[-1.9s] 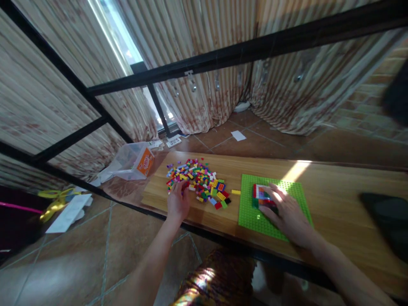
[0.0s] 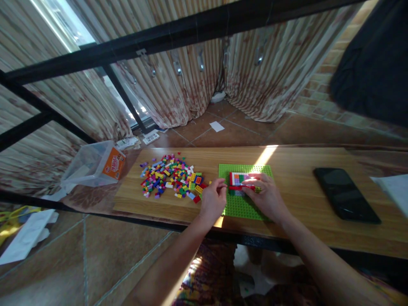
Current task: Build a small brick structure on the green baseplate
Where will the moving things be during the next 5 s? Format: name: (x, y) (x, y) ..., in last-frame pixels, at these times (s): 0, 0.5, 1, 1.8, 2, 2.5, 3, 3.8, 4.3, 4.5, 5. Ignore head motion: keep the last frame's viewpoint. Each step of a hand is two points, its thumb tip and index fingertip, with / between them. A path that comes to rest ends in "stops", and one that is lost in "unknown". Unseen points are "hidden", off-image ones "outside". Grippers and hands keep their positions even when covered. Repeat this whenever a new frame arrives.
left hand: (225, 189)/(227, 181) (230, 188)/(228, 182) (231, 186)/(230, 185) (204, 199)/(208, 195) (184, 196)/(187, 190) (189, 188)/(190, 184) (185, 186)/(188, 185) (231, 185)/(232, 185) (230, 186)/(232, 188) (229, 185)/(232, 187) (228, 186)/(232, 183)
right hand: (245, 186)/(243, 185) (245, 186)/(243, 189) (245, 186)/(243, 188) (247, 187)/(245, 188) (247, 186)/(245, 187) (248, 184)/(246, 186) (250, 183)/(247, 185) (256, 180)/(253, 182) (246, 183)/(244, 184) (243, 183)/(243, 183) (242, 182)/(242, 182)

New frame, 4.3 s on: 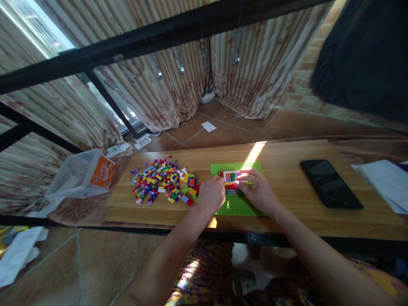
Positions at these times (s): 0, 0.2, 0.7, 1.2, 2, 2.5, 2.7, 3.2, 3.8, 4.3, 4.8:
long yellow brick: hidden hidden hidden hidden hidden (212, 180) (229, 183) (246, 187) stops
left hand: (222, 186)/(224, 187) (221, 185)/(224, 187) (220, 186)/(224, 183) (222, 183)/(223, 184) (207, 182)/(210, 180) (209, 183)/(211, 181) (228, 185)/(229, 183) (228, 185)/(232, 181) (229, 184)/(228, 175) (236, 185)/(230, 176) (236, 186)/(229, 176)
right hand: (237, 182)/(235, 183) (234, 181)/(235, 182) (234, 181)/(234, 180) (233, 183)/(233, 180) (243, 176)/(238, 175) (246, 171)/(244, 172) (242, 178)/(238, 177) (251, 187)/(244, 187) (246, 187)/(243, 186) (244, 186)/(242, 187) (248, 184)/(246, 183)

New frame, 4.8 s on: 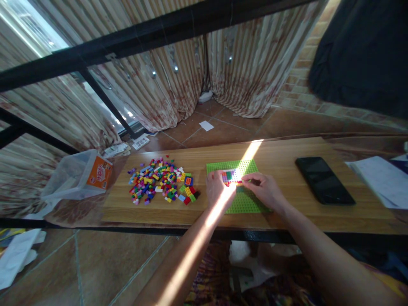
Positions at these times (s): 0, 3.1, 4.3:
green baseplate: (235, 188) (258, 195) (258, 197)
long yellow brick: (240, 184) (261, 190) (261, 190)
right hand: (244, 182)/(242, 182) (264, 215)/(259, 207) (237, 223)/(234, 211)

